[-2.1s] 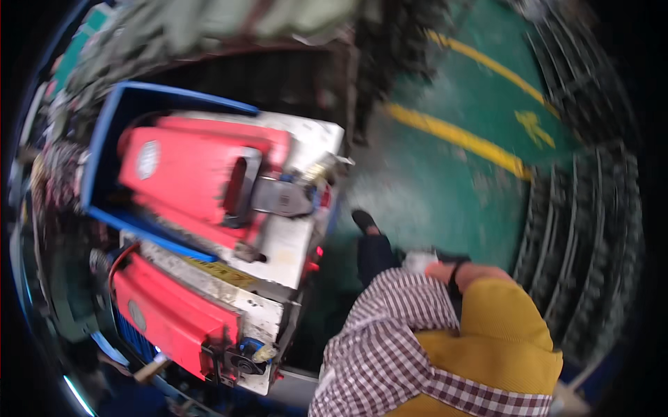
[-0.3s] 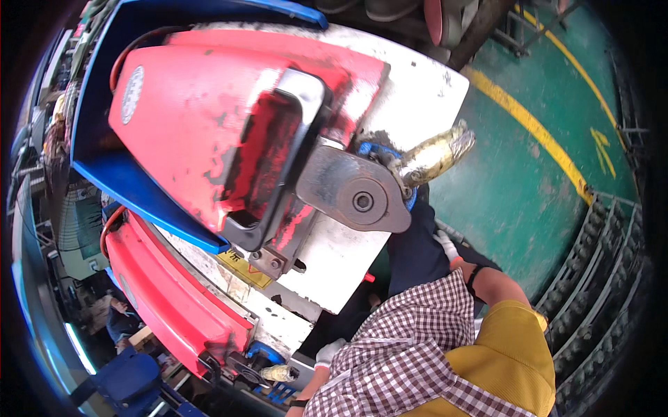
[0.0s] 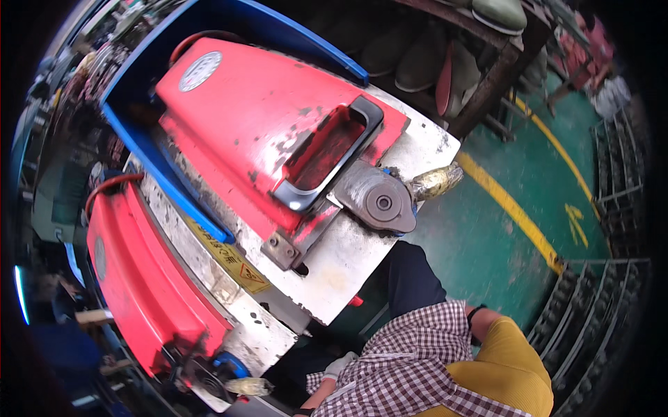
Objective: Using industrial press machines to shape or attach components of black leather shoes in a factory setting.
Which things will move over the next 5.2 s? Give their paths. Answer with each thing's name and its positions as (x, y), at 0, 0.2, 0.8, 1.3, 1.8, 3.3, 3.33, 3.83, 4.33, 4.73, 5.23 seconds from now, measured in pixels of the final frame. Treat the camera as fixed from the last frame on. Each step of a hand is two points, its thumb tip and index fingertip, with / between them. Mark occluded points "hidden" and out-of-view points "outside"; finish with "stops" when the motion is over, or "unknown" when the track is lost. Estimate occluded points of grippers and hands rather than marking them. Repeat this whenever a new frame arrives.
red press lid with black handle: (273, 136) (273, 136) (273, 136) (275, 93) (292, 84) (218, 2) stops
metal latch with tape-wrapped lever: (392, 195) (392, 195) (392, 195) (397, 194) (413, 208) (411, 233) stops
black leather shoe on green last: hidden hidden hidden hidden hidden (340, 201) (339, 245) outside outside hidden hidden
left hand: (360, 362)/(360, 358) (362, 347)/(359, 343) (381, 319)/(387, 310) (356, 184)/(363, 145) (351, 158)/(364, 127) (307, 264)/(94, 186) (306, 298)/(131, 236) outside outside/(196, 416) (169, 352)/(168, 344) (180, 408)/(177, 408)
right hand: (454, 288)/(447, 284) (423, 272)/(418, 269) (456, 200)/(459, 173) (419, 177)/(418, 156) (391, 261)/(399, 210) (394, 191)/(363, 157) (388, 187)/(352, 166) outside/(240, 382) (266, 352)/(249, 355) (253, 364)/(241, 365) (254, 364)/(244, 366)

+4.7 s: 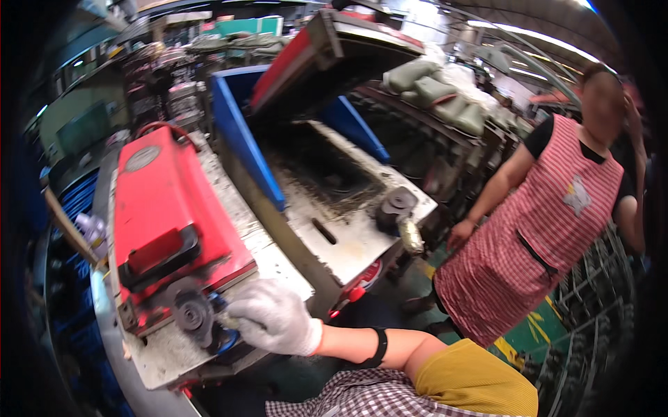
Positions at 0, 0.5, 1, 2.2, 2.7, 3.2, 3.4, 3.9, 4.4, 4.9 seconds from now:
red press lid with black handle: (334, 63) (334, 63) (334, 63) (334, 63) (334, 63) (331, 68) (326, 69) (342, 76) (334, 134) (331, 138)
metal latch with tape-wrapped lever: (402, 216) (402, 216) (402, 216) (402, 216) (402, 216) (402, 216) (402, 216) (402, 216) (402, 206) (393, 203)
black leather shoe on green last: hidden hidden hidden (331, 246) (384, 210) (328, 151) (320, 164) (348, 165) hidden hidden
left hand: (109, 327)/(111, 321) (87, 393)/(84, 392) unknown
right hand: (240, 321)/(231, 311) (243, 320)/(234, 312) (237, 320)/(230, 313) (398, 294)/(347, 237) (420, 200)/(376, 179) (328, 140)/(323, 127) (321, 173)/(316, 144) (373, 207)/(357, 178) (395, 256)/(386, 245) (427, 177)/(427, 167)

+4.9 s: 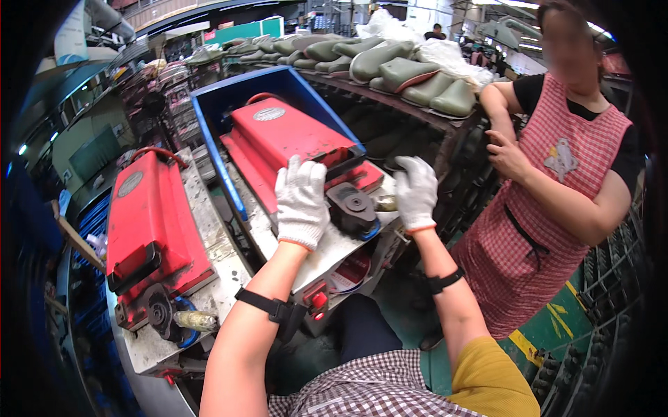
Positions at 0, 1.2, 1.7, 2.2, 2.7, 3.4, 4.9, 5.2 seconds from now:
left hand: (316, 192)/(321, 165) (170, 261)/(153, 271) (169, 255)/(152, 264) (166, 256)/(151, 267) (166, 255)/(150, 267) (169, 257)/(152, 268) (158, 270)/(152, 274) (159, 268)/(153, 272)
right hand: (398, 173)/(396, 162) (305, 185)/(322, 182) (306, 177)/(322, 174) (303, 180)/(320, 176) (304, 179)/(319, 175) (304, 181)/(319, 178) (185, 324)/(169, 311) (186, 333)/(171, 327)

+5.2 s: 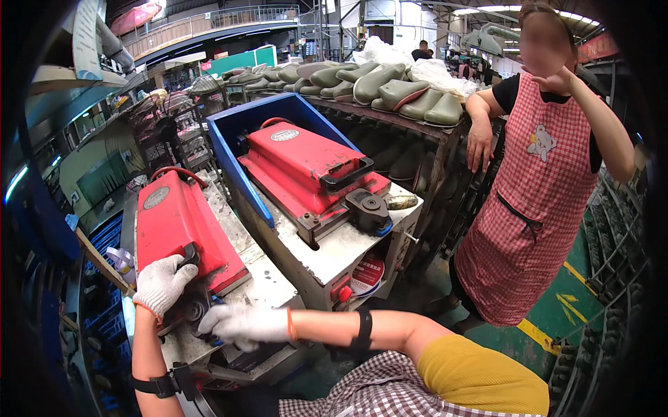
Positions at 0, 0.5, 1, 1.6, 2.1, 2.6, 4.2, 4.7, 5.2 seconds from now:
red press lid with black handle: (179, 231) (178, 232) (144, 171) (129, 169) stops
metal latch with tape-wrapped lever: (196, 314) (195, 323) (195, 330) stops
black leather shoe on green last: hidden hidden hidden (180, 262) (153, 285) (121, 369) hidden hidden hidden
black leather shoe on green last: hidden hidden hidden hidden hidden hidden outside (130, 374) (170, 243)
left hand: (190, 269)/(182, 275) (185, 271)/(175, 264) (114, 186)/(104, 151) (131, 239)/(103, 193) (123, 306)/(136, 296) (122, 386)/(116, 362) unknown
right hand: (219, 328)/(201, 326) (188, 379)/(174, 332) (178, 295)/(170, 276) (168, 270)/(173, 239) (161, 240)/(149, 245) (165, 325)/(145, 280) (285, 273)/(276, 264) (178, 312)/(158, 283) (161, 227)/(167, 220)

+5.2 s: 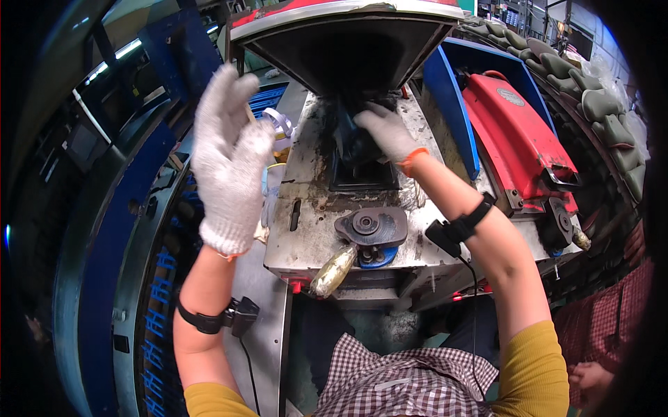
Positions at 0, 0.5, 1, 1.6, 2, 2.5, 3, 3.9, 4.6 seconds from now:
red press lid with black handle: (344, 47) (357, 37) (373, 116) (393, 136) (398, 137) (410, 132) stops
metal latch with tape-wrapped lever: (360, 238) (360, 238) (360, 238) (392, 237) (494, 246) stops
left hand: (268, 122)/(233, 70) outside (384, 91)/(363, 107) (382, 185)/(370, 192) (382, 186)/(366, 192) (378, 185)/(361, 189) (381, 187)/(360, 190) (378, 186)/(359, 188) (380, 176)/(363, 182)
right hand: (358, 115)/(362, 111) (348, 164)/(363, 134) (344, 301)/(321, 286) (334, 274)/(324, 276) (522, 253)/(512, 226) (567, 215)/(564, 216) (567, 216)/(564, 217) (568, 214)/(565, 215) (569, 211)/(567, 213)

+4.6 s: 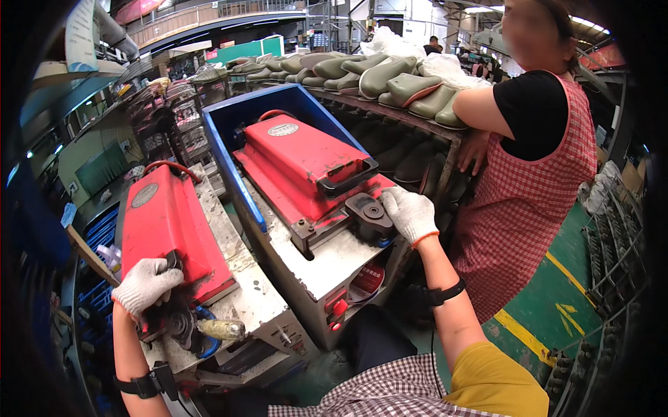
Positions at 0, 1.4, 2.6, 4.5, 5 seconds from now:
red press lid with black handle: (306, 167) (306, 167) (312, 80) (294, 82) (294, 82)
left hand: (179, 277)/(172, 288) (316, 245)/(309, 204) (269, 144)/(243, 94) outside unknown
right hand: (384, 195)/(387, 195) (386, 221)/(391, 213) (316, 155)/(316, 160) (203, 349)/(184, 329) (205, 348)/(183, 329)

